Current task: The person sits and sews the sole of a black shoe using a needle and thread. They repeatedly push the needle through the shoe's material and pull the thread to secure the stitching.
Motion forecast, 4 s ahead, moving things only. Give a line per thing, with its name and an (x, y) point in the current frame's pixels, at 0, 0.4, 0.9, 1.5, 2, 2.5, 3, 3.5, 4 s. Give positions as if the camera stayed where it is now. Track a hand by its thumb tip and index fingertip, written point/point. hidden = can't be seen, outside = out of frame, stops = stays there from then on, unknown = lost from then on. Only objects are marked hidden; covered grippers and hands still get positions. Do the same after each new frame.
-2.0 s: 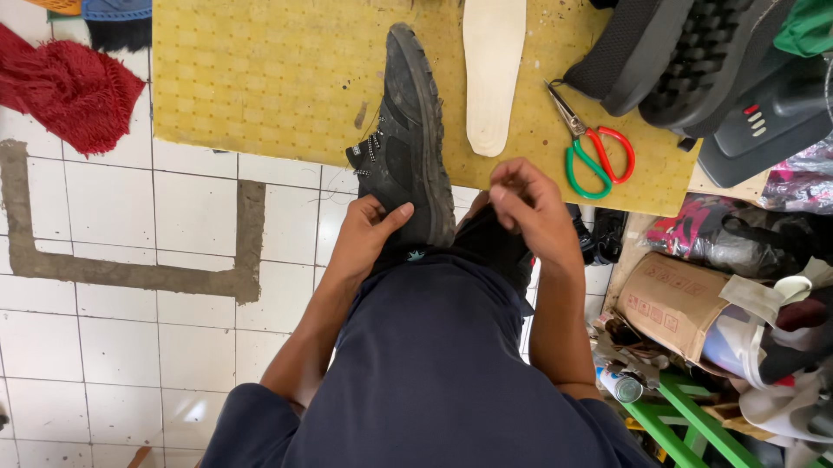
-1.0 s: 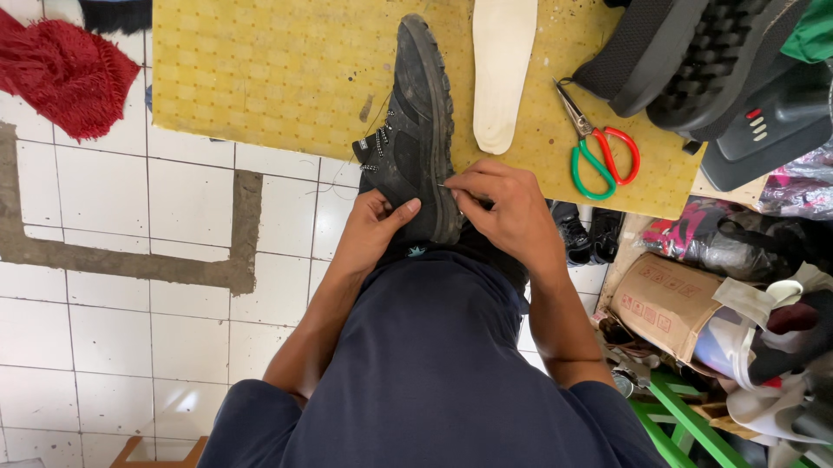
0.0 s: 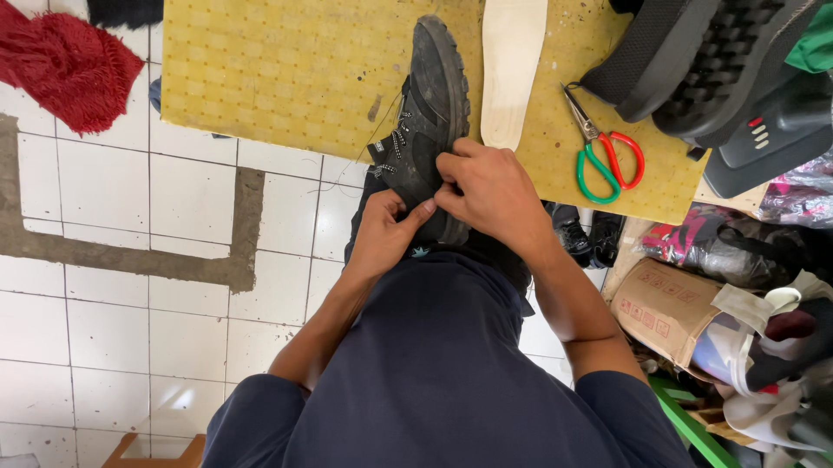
black lace-up shoe: (428, 133) (431, 134) (437, 137) (458, 135) (454, 135) (457, 132) stops
thin dark thread: (333, 181) (333, 181) (333, 181) (367, 152) stops
left hand: (427, 205)/(429, 207) (432, 206)/(442, 201) (412, 204)/(418, 215) (415, 177)/(421, 185) (434, 191)/(431, 217) (433, 181)/(423, 214) (437, 185)/(423, 216) (430, 185)/(417, 215) (432, 176)/(435, 196)
right hand: (447, 184)/(455, 187) (452, 185)/(459, 186) (470, 184)/(475, 193) (493, 189)/(491, 187) (487, 193)/(487, 188) (526, 177)/(527, 167) (515, 188)/(503, 194) (488, 180)/(482, 172) (519, 233)/(529, 257)

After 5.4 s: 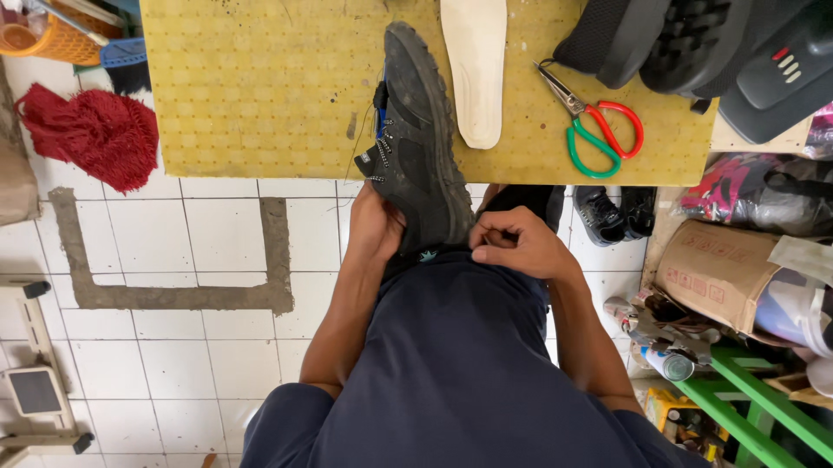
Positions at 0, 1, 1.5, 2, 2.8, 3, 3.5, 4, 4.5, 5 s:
sewing needle (awl): hidden hidden hidden (460, 215) (442, 195) (442, 194) (455, 194) (461, 194) hidden hidden
left hand: (391, 176)/(396, 168) (389, 167)/(400, 179) (394, 169)/(399, 174) (400, 175)/(401, 169) (415, 183)/(410, 161) (420, 186)/(415, 159) (426, 185)/(420, 156) (412, 199)/(424, 188) (411, 182)/(421, 176) (422, 202)/(437, 187)
right hand: (468, 256)/(472, 252) (432, 234)/(456, 222) (442, 226)/(461, 191) (477, 209)/(473, 195) (453, 195)/(443, 194) (454, 194)/(445, 195) (443, 196)/(449, 197) (450, 192)/(457, 197) (458, 196)/(461, 198) (462, 199)/(467, 198)

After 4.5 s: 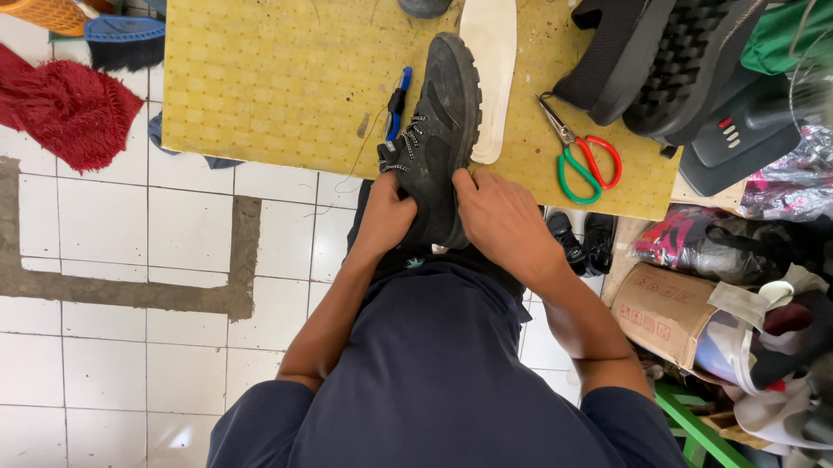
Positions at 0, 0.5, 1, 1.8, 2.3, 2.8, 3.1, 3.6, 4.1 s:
left hand: (419, 182)/(428, 178) (430, 200)/(444, 189) (434, 189)/(440, 199) (424, 183)/(432, 186) (425, 188)/(424, 209) (414, 180)/(427, 202) (410, 181)/(422, 204) (406, 186)/(429, 187) (402, 189)/(423, 181)
right hand: (469, 196)/(470, 198) (471, 199)/(475, 199) (469, 189)/(493, 205) (484, 221)/(491, 162) (471, 186)/(467, 180) (505, 218)/(486, 225) (570, 312)/(584, 325) (553, 260)/(557, 248) (454, 231)/(466, 185)

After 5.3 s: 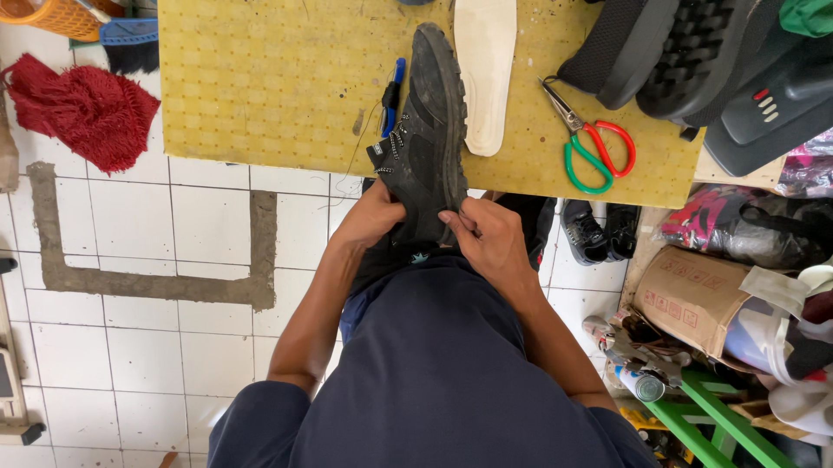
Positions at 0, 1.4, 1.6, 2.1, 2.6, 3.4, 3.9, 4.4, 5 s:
left hand: (418, 202)/(421, 169) (411, 213)/(419, 209) (417, 210)/(427, 205) (414, 212)/(423, 206) (415, 208)/(424, 219) (390, 202)/(399, 192) (384, 213)/(382, 201) (376, 206)/(382, 213) (350, 199)/(391, 199)
right hand: (443, 211)/(472, 236) (459, 217)/(448, 204) (462, 207)/(447, 200) (462, 201)/(452, 201) (442, 198)/(443, 200) (458, 197)/(463, 203) (462, 197)/(468, 206) (479, 202)/(472, 200) (476, 200)/(473, 203)

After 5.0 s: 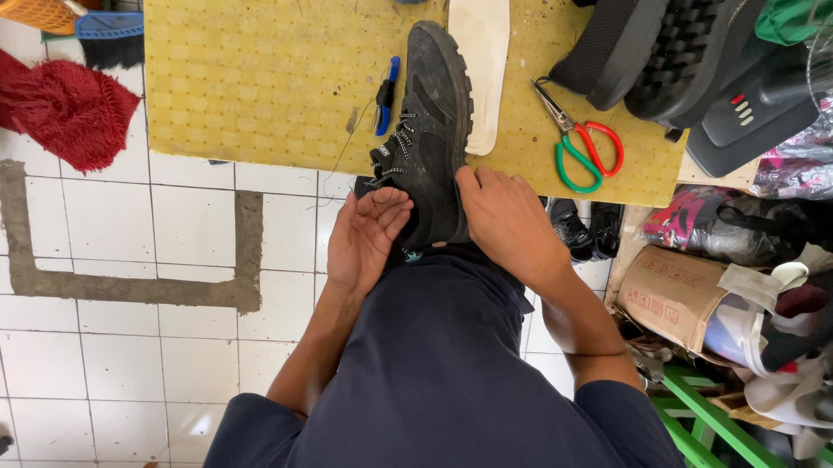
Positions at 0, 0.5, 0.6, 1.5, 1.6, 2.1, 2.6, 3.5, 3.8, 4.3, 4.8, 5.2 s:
sewing needle (awl): hidden hidden hidden hidden hidden hidden hidden hidden (547, 253) (507, 233) (469, 215) (473, 201)
left hand: (349, 195)/(390, 194) (414, 192)/(413, 236) (420, 194)/(413, 237) (439, 199)/(427, 226) (446, 197)/(438, 218) (429, 196)/(428, 211) (435, 198)/(423, 186) (445, 194)/(431, 176) (445, 194)/(439, 174) (444, 193)/(435, 174) (436, 184)/(405, 205) (429, 173)/(424, 204)
right hand: (476, 196)/(473, 198) (470, 203)/(473, 197) (472, 202)/(473, 196) (474, 198)/(474, 206) (470, 196)/(471, 205) (501, 192)/(493, 200) (496, 217)/(490, 218) (476, 192)/(471, 200) (553, 256)/(550, 269) (607, 329)/(624, 323) (484, 207)/(466, 228) (442, 219)/(465, 164)

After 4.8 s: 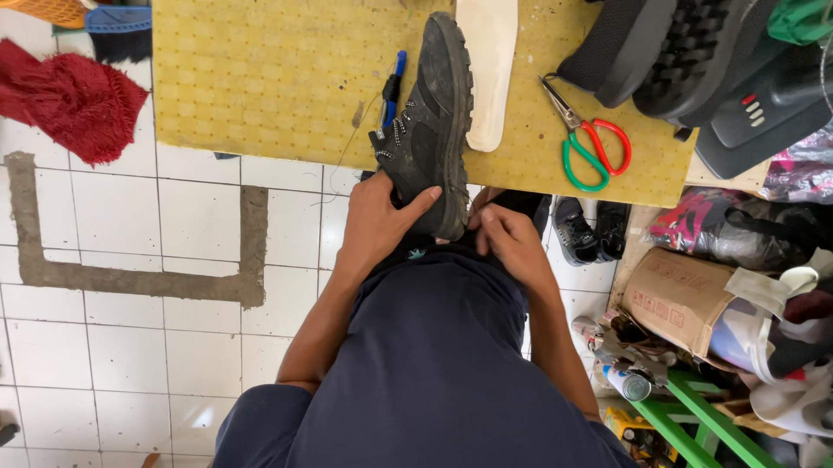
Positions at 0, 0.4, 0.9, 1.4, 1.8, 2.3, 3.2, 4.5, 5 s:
black lace-up shoe: (431, 130) (435, 130) (421, 134) (418, 134) (417, 136) (416, 134) stops
sewing needle (awl): (470, 214) (473, 201) (468, 211) (463, 213) (462, 214) (464, 213) hidden (451, 199) hidden
left hand: (436, 182)/(405, 203) (429, 172)/(424, 202) (331, 169)/(345, 175) (362, 177)/(364, 194) (419, 201)/(424, 179) (402, 200)/(405, 167) (421, 205)/(431, 203) (423, 203)/(432, 196) (426, 199)/(429, 215)
right hand: (485, 207)/(466, 227) (442, 218)/(466, 163) (447, 214)/(467, 210) (444, 213)/(463, 213) (443, 212)/(463, 220) (443, 208)/(462, 216) (556, 187)/(535, 170) (464, 204)/(454, 201) (455, 197)/(450, 204)

